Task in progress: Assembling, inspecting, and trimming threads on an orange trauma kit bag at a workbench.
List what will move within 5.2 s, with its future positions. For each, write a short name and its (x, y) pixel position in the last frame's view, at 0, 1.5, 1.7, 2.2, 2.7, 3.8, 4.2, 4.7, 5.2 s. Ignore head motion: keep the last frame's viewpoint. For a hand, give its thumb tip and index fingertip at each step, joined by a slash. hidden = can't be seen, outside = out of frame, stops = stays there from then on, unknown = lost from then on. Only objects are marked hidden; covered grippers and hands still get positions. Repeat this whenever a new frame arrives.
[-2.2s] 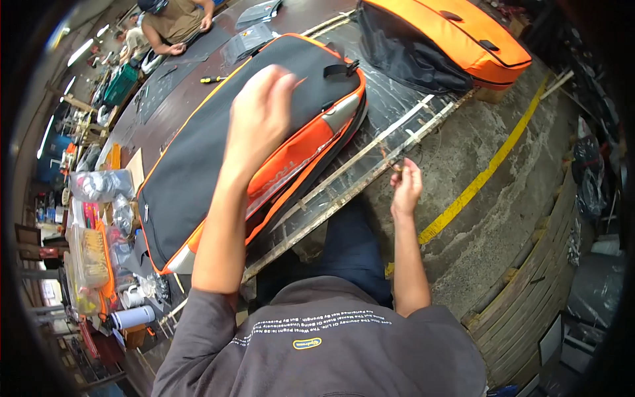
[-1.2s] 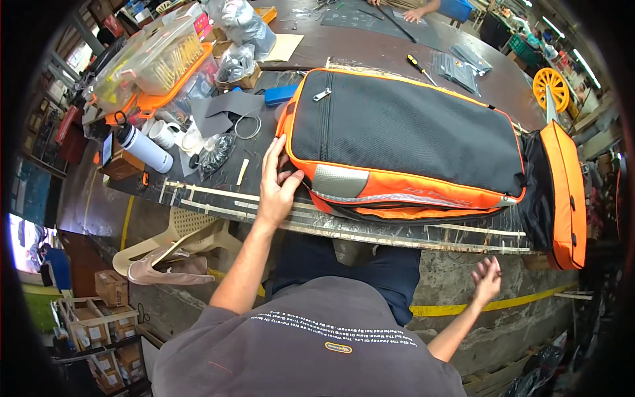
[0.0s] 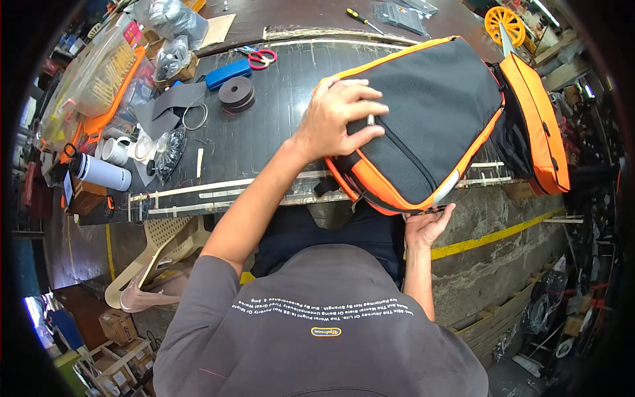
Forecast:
orange and black trauma kit bag with reflective stripes: (417, 124) (388, 76) (350, 77) (325, 80) (325, 80) (325, 80) (369, 109) (374, 110) (372, 100)
small metal thread snips: hidden hidden hidden hidden hidden (516, 183) (520, 163) (523, 141) (524, 118)
left hand: (374, 128)/(381, 111) (289, 103)/(303, 124) (290, 133)/(298, 146) (266, 187)/(271, 179) (247, 107)/(224, 103) (206, 108)/(204, 97) (279, 167)/(246, 130) (249, 68)/(225, 30) (195, 56)/(204, 54)
right hand: (454, 202)/(436, 206) (491, 68)/(510, 71) (394, 40)/(413, 27) (472, 75)/(471, 92) (434, 66)/(429, 88) (512, 163)/(499, 160) (500, 124)/(491, 123) (539, 110)/(524, 104) (522, 102)/(510, 96)

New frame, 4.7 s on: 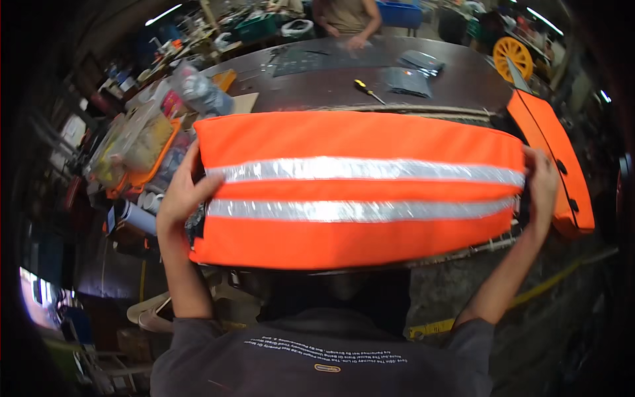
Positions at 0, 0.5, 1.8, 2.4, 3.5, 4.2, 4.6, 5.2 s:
orange and black trauma kit bag with reflective stripes: (357, 189) (363, 177) (360, 165) (369, 168) (374, 186) (376, 195) (356, 190) (342, 180)
small metal thread snips: (520, 188) (518, 161) hidden hidden hidden (421, 246) (433, 182) hidden
left hand: (219, 176)/(212, 139) (198, 155)/(209, 149) (227, 130)/(238, 126) (226, 193)/(239, 183) (253, 169)/(245, 151) (248, 163)/(247, 160) (250, 185)/(249, 184) (230, 168)/(235, 173)
right hand: (531, 145)/(516, 145) (513, 143)/(499, 140) (515, 160)/(501, 162) (509, 192)/(496, 186) (538, 219)/(530, 216) (406, 228)/(422, 213) (419, 170)/(427, 163) (389, 237)/(381, 237)

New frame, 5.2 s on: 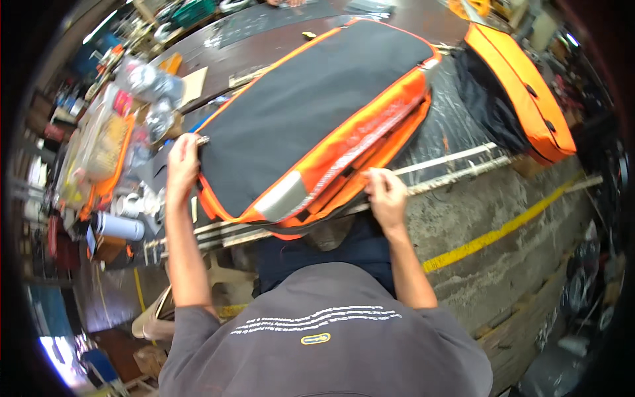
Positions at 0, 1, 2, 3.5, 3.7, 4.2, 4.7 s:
orange and black trauma kit bag with reflective stripes: (313, 129) (301, 143) (296, 149) (294, 139) (304, 132) (309, 126) (294, 141)
small metal thread snips: hidden hidden hidden (277, 149) (273, 170) (321, 136) (322, 140)
left hand: (194, 135)/(200, 141) (219, 145)/(211, 142) (286, 214)/(303, 206) (283, 164)/(277, 158) (289, 152)/(282, 142) (272, 176)/(258, 158) (274, 206)/(267, 192)
right hand: (372, 172)/(364, 174) (309, 248)/(316, 214) (327, 207)/(323, 198) (269, 143)/(274, 140) (274, 156)/(275, 152) (302, 133)/(315, 133) (320, 129)/(336, 135)

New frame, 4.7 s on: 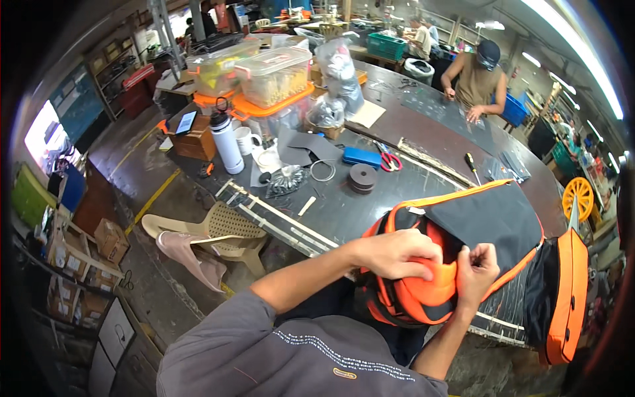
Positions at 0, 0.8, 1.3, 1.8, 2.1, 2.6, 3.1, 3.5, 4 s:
orange and black trauma kit bag with reflective stripes: (458, 243) (461, 248) (457, 251) (453, 250) (445, 252) (447, 256) (447, 256) (456, 254) (470, 253)
small metal thread snips: (460, 253) (453, 255) (451, 259) (431, 242) (383, 270) (366, 279) (346, 287) hidden hidden
left hand: (423, 273)/(427, 261) (320, 276)/(322, 268) (272, 250)/(282, 258) (249, 210)/(249, 235) (253, 189)/(267, 213) (285, 161)/(300, 184) (293, 158)/(314, 188) (366, 203)/(364, 231) (393, 275)/(406, 234)
right hand: (467, 246)/(474, 258) (442, 246)/(447, 246) (441, 252)/(446, 245) (418, 238)/(420, 231) (375, 267)/(380, 252) (350, 276)/(355, 252) (337, 290)/(341, 284) (565, 232)/(560, 214) (459, 66)/(421, 67)

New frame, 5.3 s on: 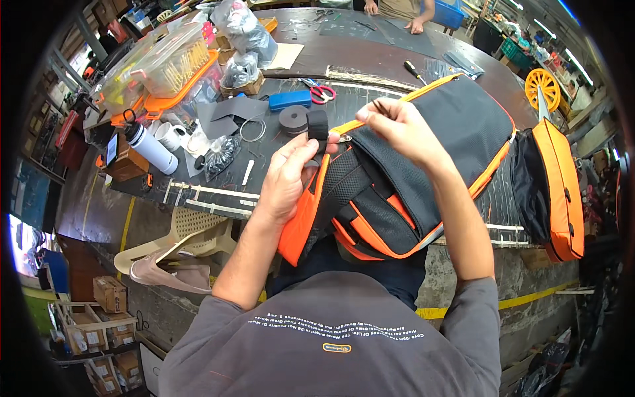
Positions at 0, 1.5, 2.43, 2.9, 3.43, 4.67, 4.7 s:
small metal thread snips: (381, 110) (355, 140) (362, 147) (353, 158) (325, 132) (320, 101) (315, 97)
left hand: (313, 138)/(332, 136) (310, 140)/(320, 139) (325, 159)/(335, 154) (324, 162)/(317, 164) (288, 140)/(278, 116) (274, 176)/(276, 153) (270, 173)/(276, 151)
right hand: (359, 113)/(361, 121) (351, 146)/(347, 130) (359, 157)/(360, 140) (338, 155)/(345, 149) (320, 138)/(325, 129) (294, 121)/(294, 111) (290, 115)/(290, 102)

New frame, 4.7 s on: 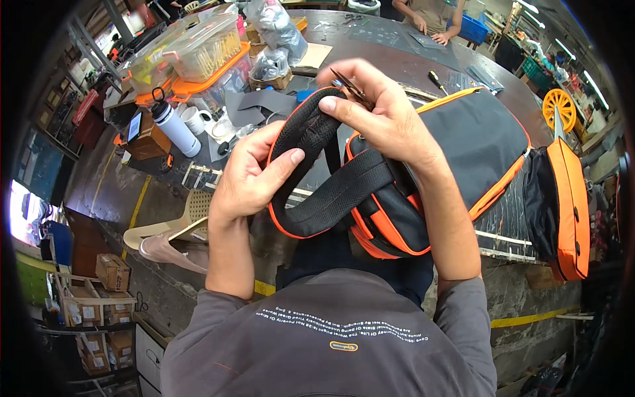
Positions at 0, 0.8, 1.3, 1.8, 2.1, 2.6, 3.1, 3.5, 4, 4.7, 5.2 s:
orange and black trauma kit bag with reflective stripes: (437, 167) (435, 167) (434, 167) (434, 168) (433, 168) (433, 168) (426, 167) stops
small metal thread snips: (352, 89) (368, 143) (369, 144) (359, 131) (342, 130) (330, 141) (318, 145) (312, 151) (314, 151) (311, 152) (437, 146)
left hand: (305, 154)/(311, 136) (307, 126)/(338, 140) (313, 140)/(321, 122) (316, 129)/(318, 102) (311, 133)/(311, 127) (285, 120)/(286, 118) (282, 127)/(287, 126) (292, 133)/(298, 132) (292, 132)/(299, 133) (293, 132)/(300, 132) (226, 138)/(228, 137)
right hand: (329, 103)/(328, 92) (346, 152)/(336, 126) (344, 136)/(344, 134) (337, 124)/(340, 125) (332, 130)/(334, 121) (319, 147)/(330, 128) (312, 148)/(313, 141) (309, 153)/(312, 147) (312, 157)/(314, 150) (309, 157)/(311, 147) (428, 124)/(424, 108)

